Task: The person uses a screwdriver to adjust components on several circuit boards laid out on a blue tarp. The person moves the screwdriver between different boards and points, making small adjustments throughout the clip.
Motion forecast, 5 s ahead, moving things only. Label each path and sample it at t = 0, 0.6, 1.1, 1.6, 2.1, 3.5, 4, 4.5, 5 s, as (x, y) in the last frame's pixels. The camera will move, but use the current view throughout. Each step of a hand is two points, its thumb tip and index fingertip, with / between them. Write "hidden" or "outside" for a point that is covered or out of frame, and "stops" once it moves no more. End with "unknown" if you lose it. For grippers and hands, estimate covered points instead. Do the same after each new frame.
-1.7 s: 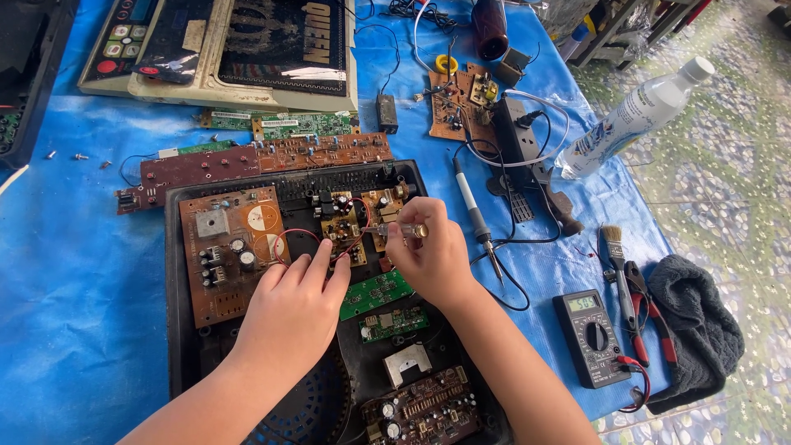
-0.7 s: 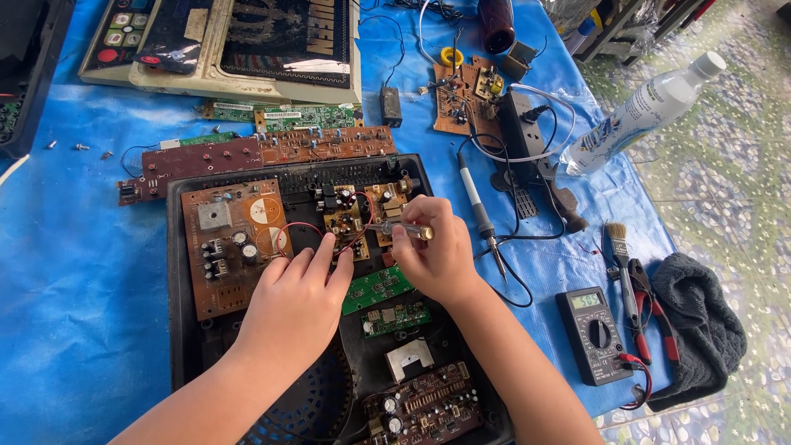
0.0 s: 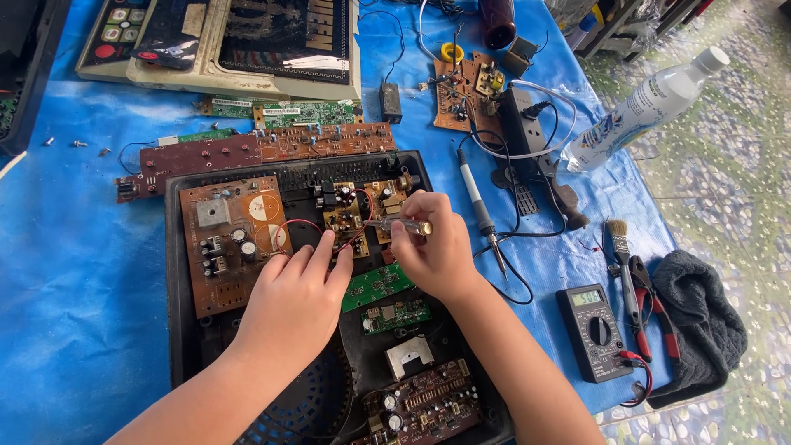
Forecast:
clear-handled tester screwdriver: (399, 225) (396, 224) (395, 221) (400, 220) (406, 221) (391, 216) (387, 211) (383, 213) (379, 221)
left hand: (332, 285)/(347, 249) (334, 283)/(346, 250) (333, 281)/(347, 249) (334, 281)/(346, 250) (334, 283)/(347, 250) (335, 308)/(368, 259) (338, 308)/(364, 259) (342, 310)/(362, 269) (342, 308)/(360, 273)
right hand: (399, 223)/(412, 216) (393, 223)/(408, 215) (393, 215)/(398, 219) (396, 214)/(407, 221) (405, 217)/(419, 217) (401, 215)/(408, 210) (408, 208)/(413, 206) (396, 211)/(400, 208) (384, 222)/(384, 221)

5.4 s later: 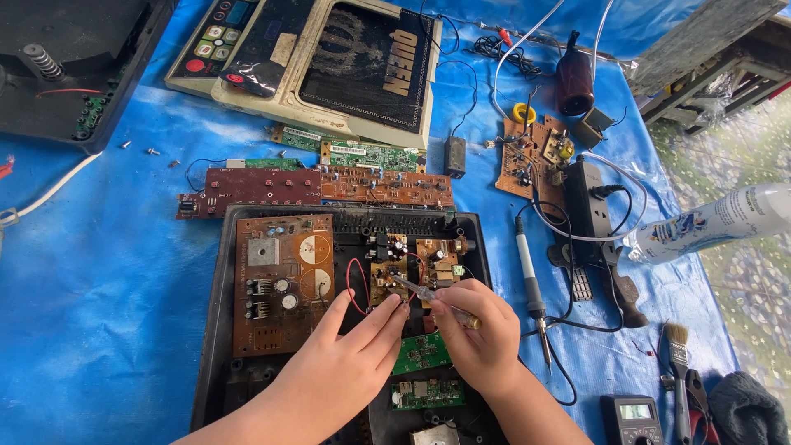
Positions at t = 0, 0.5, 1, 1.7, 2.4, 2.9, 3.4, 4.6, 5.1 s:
clear-handled tester screwdriver: (434, 299) (459, 307) (456, 313) (455, 303) (456, 299) (460, 300) (456, 298) (444, 285) (442, 285)
left hand: (376, 372)/(401, 333) (373, 323)/(367, 319) (359, 318)/(373, 311) (359, 316)/(372, 311) (360, 323)/(370, 299) (353, 333)/(398, 298) (365, 336)/(398, 297) stops
right hand: (437, 305)/(439, 299) (476, 308)/(474, 302) (478, 309)/(476, 305) (481, 297)/(481, 299) (475, 288)/(477, 294) (477, 293)/(478, 297) (471, 289)/(476, 293) (453, 288)/(455, 280) (447, 285)/(450, 278)

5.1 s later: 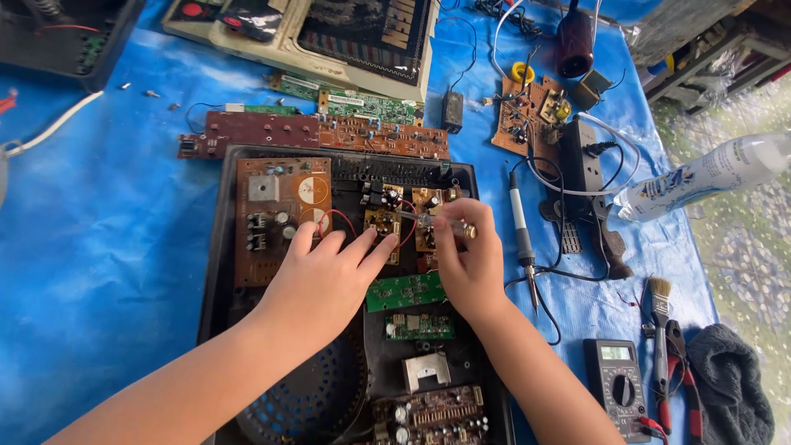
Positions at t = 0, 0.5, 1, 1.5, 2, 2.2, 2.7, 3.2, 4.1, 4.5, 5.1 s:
clear-handled tester screwdriver: (435, 222) (500, 239) (554, 260) (537, 263) (461, 250) (449, 255) (431, 274) (455, 287) (418, 298) stops
left hand: (354, 274)/(392, 235) (348, 236)/(369, 217) (353, 164)/(370, 162) (288, 153)/(265, 185) (210, 190)/(199, 221) (181, 203)/(165, 239) (183, 200)/(168, 241) (183, 198)/(171, 242) (187, 198)/(175, 241) (184, 199)/(164, 239) (186, 199)/(162, 239)
right hand: (440, 222)/(443, 216) (535, 237)/(531, 232) (596, 258)/(589, 254) (575, 259)/(573, 251) (504, 243)/(488, 238) (471, 247)/(474, 244) (429, 270)/(440, 266) (475, 277)/(481, 275) (425, 289)/(436, 289) (421, 294)/(434, 289) (422, 296)/(433, 289)

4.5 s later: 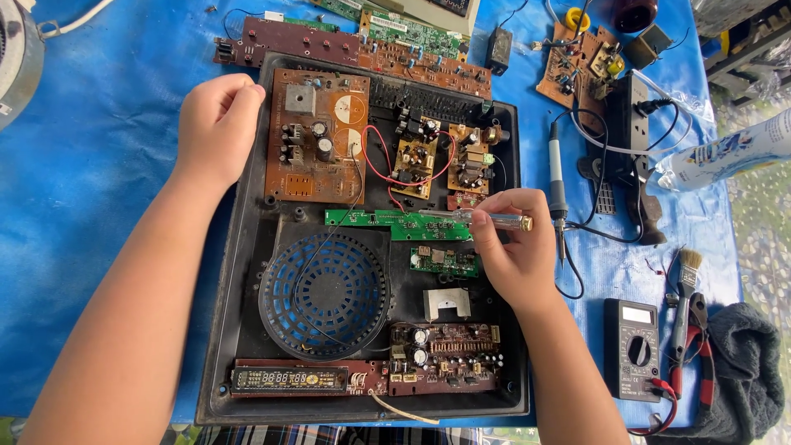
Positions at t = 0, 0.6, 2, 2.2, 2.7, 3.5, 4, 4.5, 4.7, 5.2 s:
clear-handled tester screwdriver: (476, 218) (478, 217) (523, 226) (525, 227) (525, 234) (512, 237) (505, 237) (536, 233) (531, 215) (532, 206)
right hand: (480, 213)/(493, 210) (482, 213)/(493, 209) (538, 208)/(540, 220) (537, 209)/(540, 219) (537, 216)/(540, 228) (515, 221)/(523, 231) (504, 222)/(517, 229) (554, 221)/(561, 232) (543, 202)/(549, 211) (543, 191)/(548, 204)

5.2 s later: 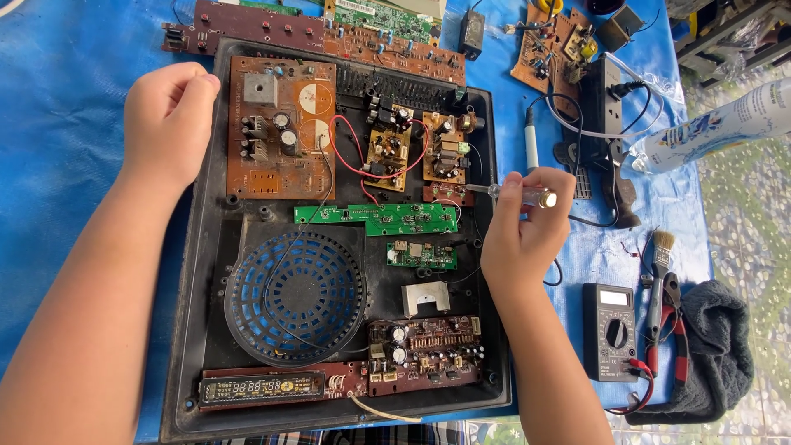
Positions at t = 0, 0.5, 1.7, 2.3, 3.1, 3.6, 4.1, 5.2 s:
clear-handled tester screwdriver: (508, 194) (511, 198) (498, 190) (513, 175) (490, 161) (484, 160) stops
right hand: (519, 178)/(523, 191) (526, 184)/(529, 194) (507, 178)/(515, 185) (523, 172)/(530, 181) (488, 166)/(484, 157) (482, 168)/(480, 153) (480, 171)/(479, 152) (475, 172)/(476, 152)

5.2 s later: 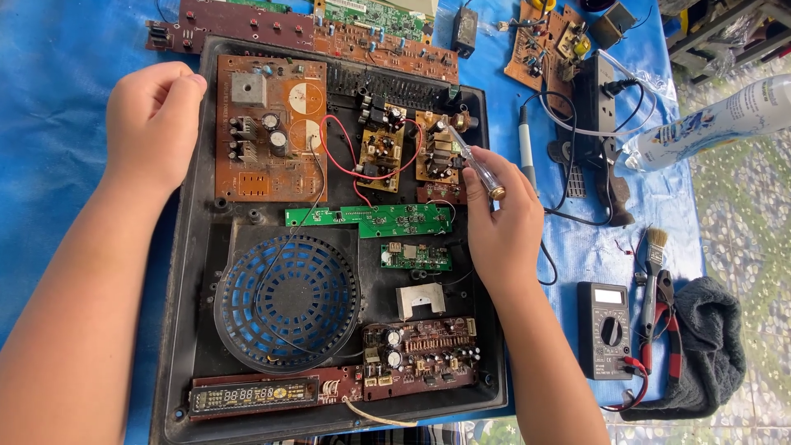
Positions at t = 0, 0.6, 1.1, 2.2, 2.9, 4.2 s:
clear-handled tester screwdriver: (473, 162) (508, 166) (452, 286) (443, 290) (447, 289) (439, 288)
left hand: (195, 86)/(169, 124) (188, 92)/(156, 139) (326, 232)/(304, 252) (365, 353)/(396, 348) (349, 373)/(386, 375) (354, 338)/(372, 355)
right hand: (470, 173)/(471, 153) (522, 176)/(516, 163) (446, 262)/(450, 277) (417, 279)/(444, 290) (418, 282)/(448, 296) (421, 277)/(424, 282)

